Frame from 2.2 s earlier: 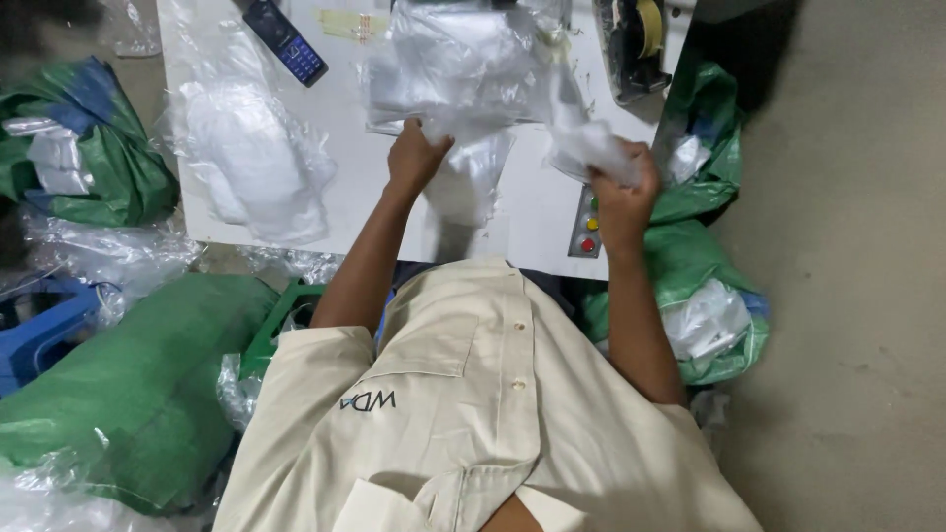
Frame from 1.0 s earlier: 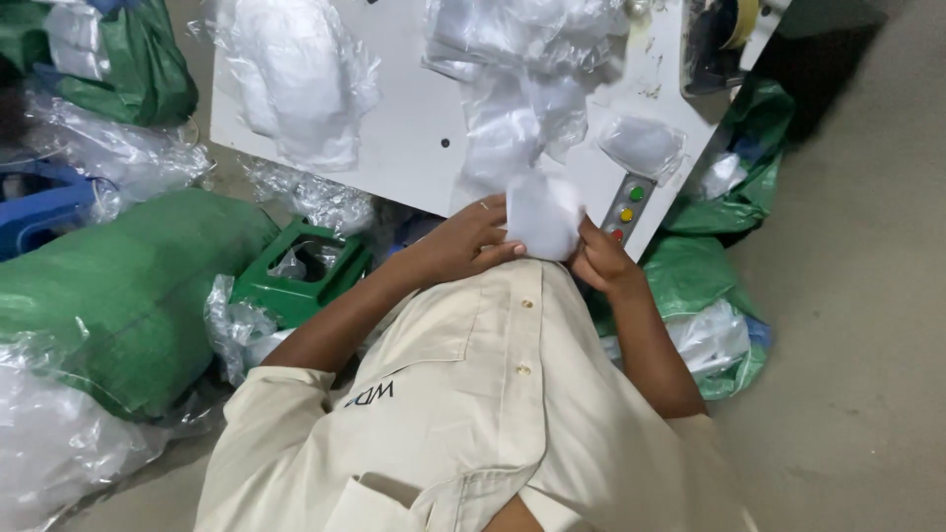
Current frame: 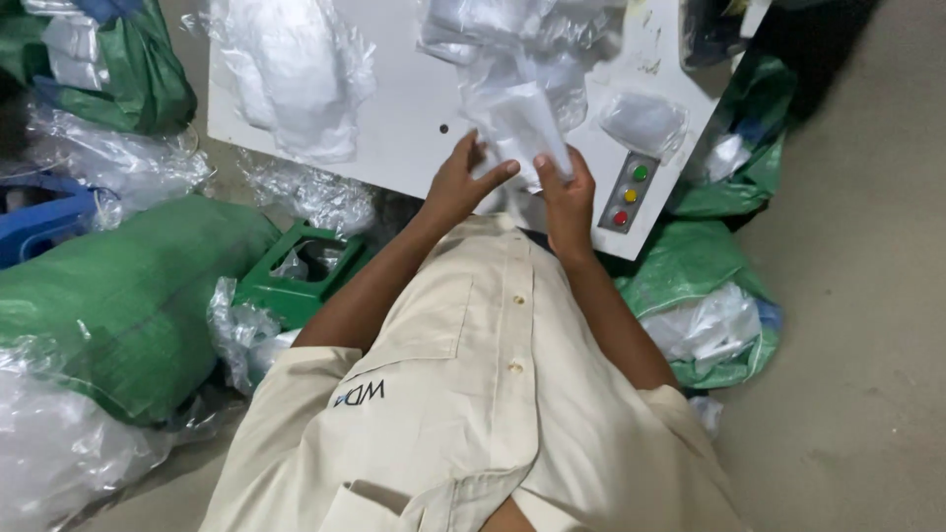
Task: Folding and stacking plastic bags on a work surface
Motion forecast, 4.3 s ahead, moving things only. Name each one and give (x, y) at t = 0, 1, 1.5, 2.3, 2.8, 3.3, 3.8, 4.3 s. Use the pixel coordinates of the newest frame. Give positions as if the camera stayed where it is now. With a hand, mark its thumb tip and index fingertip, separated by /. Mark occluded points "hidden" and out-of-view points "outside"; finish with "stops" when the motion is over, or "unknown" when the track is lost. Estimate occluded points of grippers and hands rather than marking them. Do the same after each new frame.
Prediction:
bundle of clear plastic bags: (520, 130) (508, 193) (541, 171) (557, 166) (522, 166) (538, 177) (552, 172) (574, 192)
single clear plastic bag: hidden (345, 114) (355, 111) (384, 110) (495, 166) (539, 173) (552, 172) (574, 192)
left hand: (512, 162)/(491, 151) (357, 121)/(334, 126) (360, 134)/(356, 132) (399, 122)/(393, 136) (498, 138)/(495, 153) (553, 138)/(543, 151) (593, 175)/(589, 173) (549, 212)/(567, 186)
right hand: (530, 159)/(535, 148) (503, 202)/(506, 179) (529, 171)/(543, 162) (541, 165)/(558, 158) (516, 167)/(531, 154) (535, 191)/(533, 176) (546, 206)/(540, 209) (585, 195)/(595, 187)

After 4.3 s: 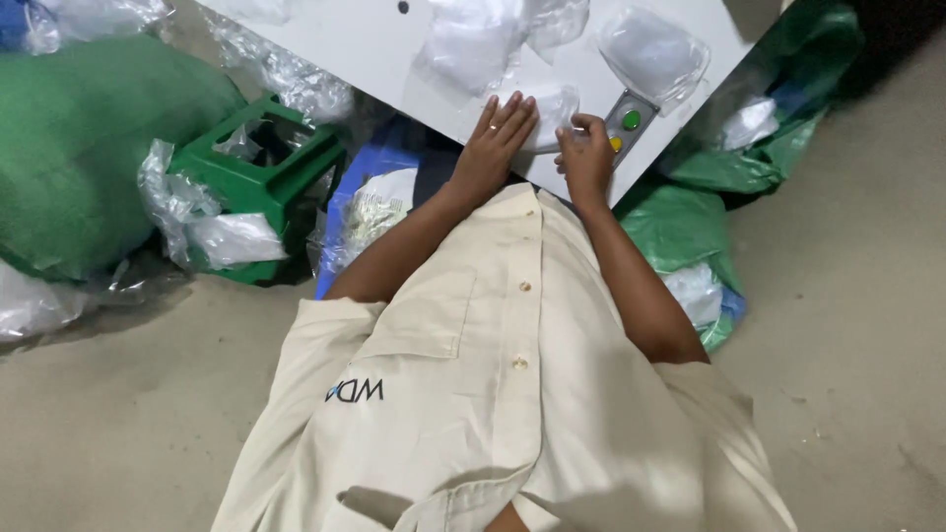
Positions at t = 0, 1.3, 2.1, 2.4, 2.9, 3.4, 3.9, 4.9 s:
bundle of clear plastic bags: (544, 118) (526, 121) (528, 127) (528, 132) (532, 135) (532, 85) (549, 69) outside
single clear plastic bag: (544, 118) (528, 121) (530, 128) (531, 132) (535, 136) (538, 86) (555, 70) hidden
left hand: (510, 138)/(536, 109) (525, 125)/(520, 113) (524, 134)/(520, 125) (523, 137)/(517, 129) (523, 142)/(520, 132) (525, 106)/(530, 106) (537, 93)/(539, 94) outside
right hand: (556, 125)/(571, 117) (532, 137)/(539, 120) (539, 140)/(540, 130) (539, 145)/(542, 132) (549, 136)/(553, 112) outside (741, 16)/(743, 20) (575, 23)/outside

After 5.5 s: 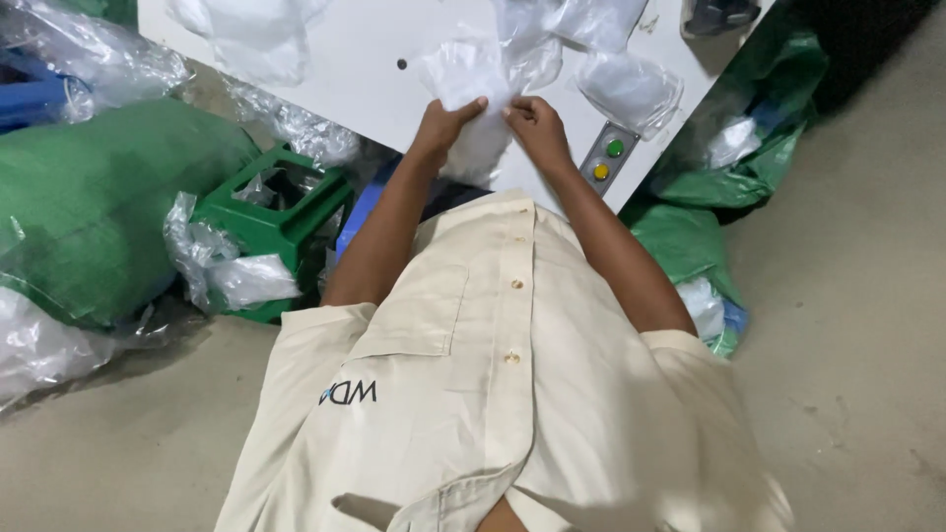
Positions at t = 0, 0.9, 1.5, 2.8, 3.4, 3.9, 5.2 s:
bundle of clear plastic bags: (470, 92) (500, 163) (510, 142) (460, 106) (476, 85) (476, 84) (461, 86)
single clear plastic bag: hidden hidden hidden (285, 11) (444, 82) (470, 79) (466, 91)
left hand: (485, 103)/(478, 94) (501, 145)/(505, 157) (487, 126)/(490, 132) (296, 37)/(278, 30) (433, 41)/(437, 68) (480, 79)/(475, 73) (451, 94)/(462, 67)
right hand: (503, 111)/(510, 102) (488, 175)/(510, 146) (508, 144)/(516, 133) (460, 120)/(483, 109) (473, 99)/(491, 97) (475, 97)/(487, 80) (456, 125)/(457, 85)

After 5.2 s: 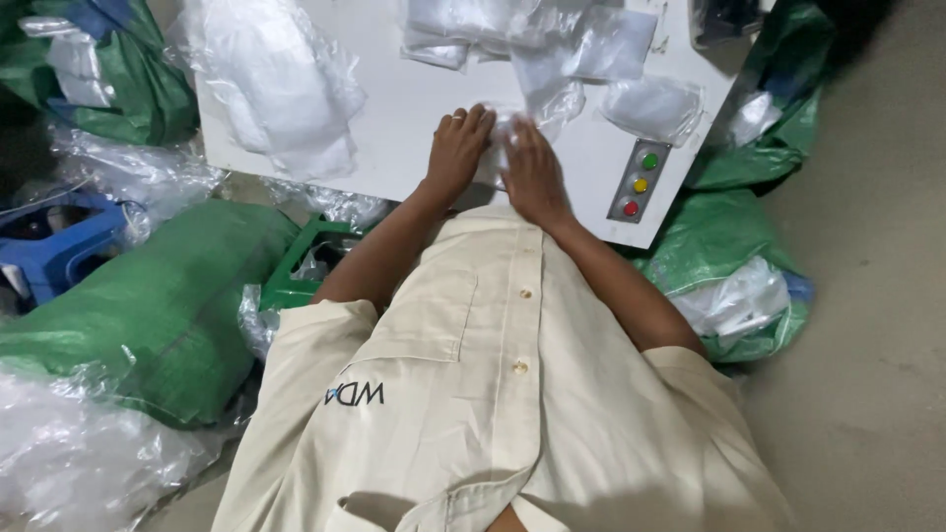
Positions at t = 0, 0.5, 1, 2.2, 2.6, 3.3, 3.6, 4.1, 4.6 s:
bundle of clear plastic bags: (501, 136) (498, 171) (500, 174) (576, 154) (640, 140) (651, 81) (655, 58) (662, 20) (591, 155)
stack of clear plastic bags: hidden hidden hidden hidden hidden hidden hidden outside (465, 94)
single clear plastic bag: (501, 136) (498, 171) (500, 174) (574, 154) (639, 140) hidden hidden hidden hidden
left hand: (485, 140)/(493, 115) (487, 170)/(479, 165) (492, 167)/(482, 157) (564, 154)/(566, 151) (599, 107)/(581, 118) outside outside outside (491, 106)/(438, 100)
right hand: (498, 169)/(495, 135) (501, 178)/(506, 165) (506, 171)/(514, 157) (582, 147)/(580, 166) (644, 137)/(654, 136) outside outside (654, 33)/(688, 29) (599, 154)/(635, 162)

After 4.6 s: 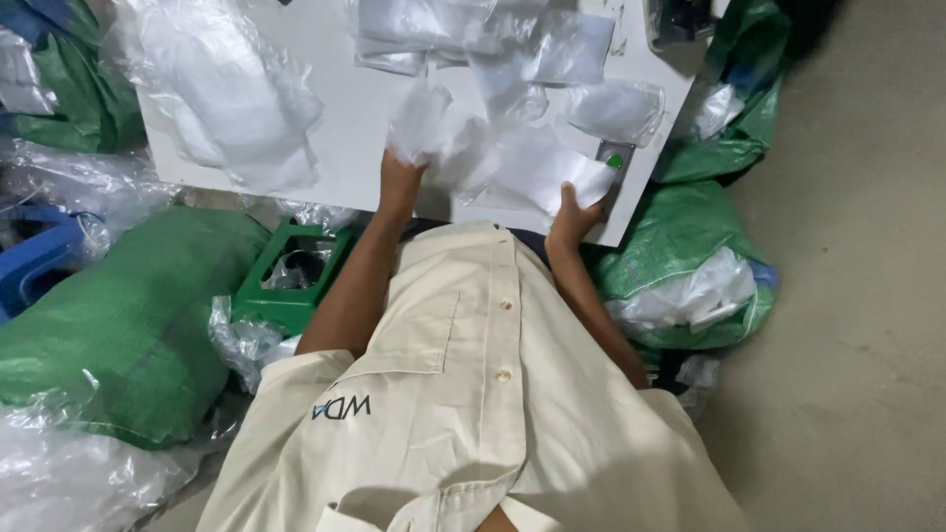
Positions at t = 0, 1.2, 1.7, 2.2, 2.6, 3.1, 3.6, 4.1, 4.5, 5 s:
stack of clear plastic bags: (429, 126) (428, 132) (412, 129) (407, 127) (402, 137) stops
thin transparent plastic bag: hidden hidden hidden hidden (387, 156) (391, 167) (450, 171) (455, 173) (456, 170) (448, 168)
left hand: (455, 136)/(405, 126) (388, 147)/(383, 130) (368, 143)/(390, 139) (393, 152)/(395, 150) (351, 178)/(353, 170) (333, 177)/(334, 173) (403, 174)/(395, 158) (409, 171)/(403, 165) (402, 167)/(402, 165) (395, 160)/(395, 158)
right hand: (566, 172)/(600, 177) (514, 166)/(511, 165) (420, 165)/(425, 166) (413, 170)/(420, 171) (433, 149)/(441, 151) (434, 163)/(445, 142) (490, 172)/(505, 160) (495, 170)/(511, 157) (493, 175)/(515, 154) (503, 170)/(515, 158)

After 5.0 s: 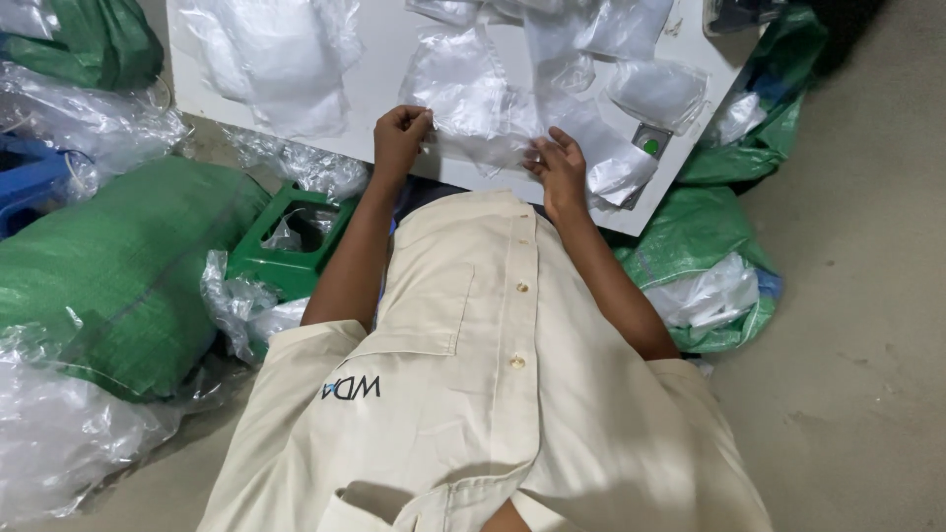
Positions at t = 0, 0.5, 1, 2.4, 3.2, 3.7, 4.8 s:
stack of clear plastic bags: (455, 77) (455, 77) (455, 77) (463, 107) (511, 159) (551, 141) (552, 154)
single clear plastic bag: hidden hidden hidden hidden hidden (346, 58) (375, 78)
left hand: (432, 114)/(432, 113) (428, 117)/(430, 116) (448, 127)/(440, 116) (458, 111)/(426, 123) (505, 141)/(478, 132) (379, 90)/(372, 90) (361, 90)/(357, 81)
right hand: (541, 139)/(553, 130) (537, 147)/(558, 126) (547, 154)/(569, 135) (466, 100)/(491, 89) (506, 161)/(512, 153) (529, 124)/(538, 114) (532, 139)/(548, 137)

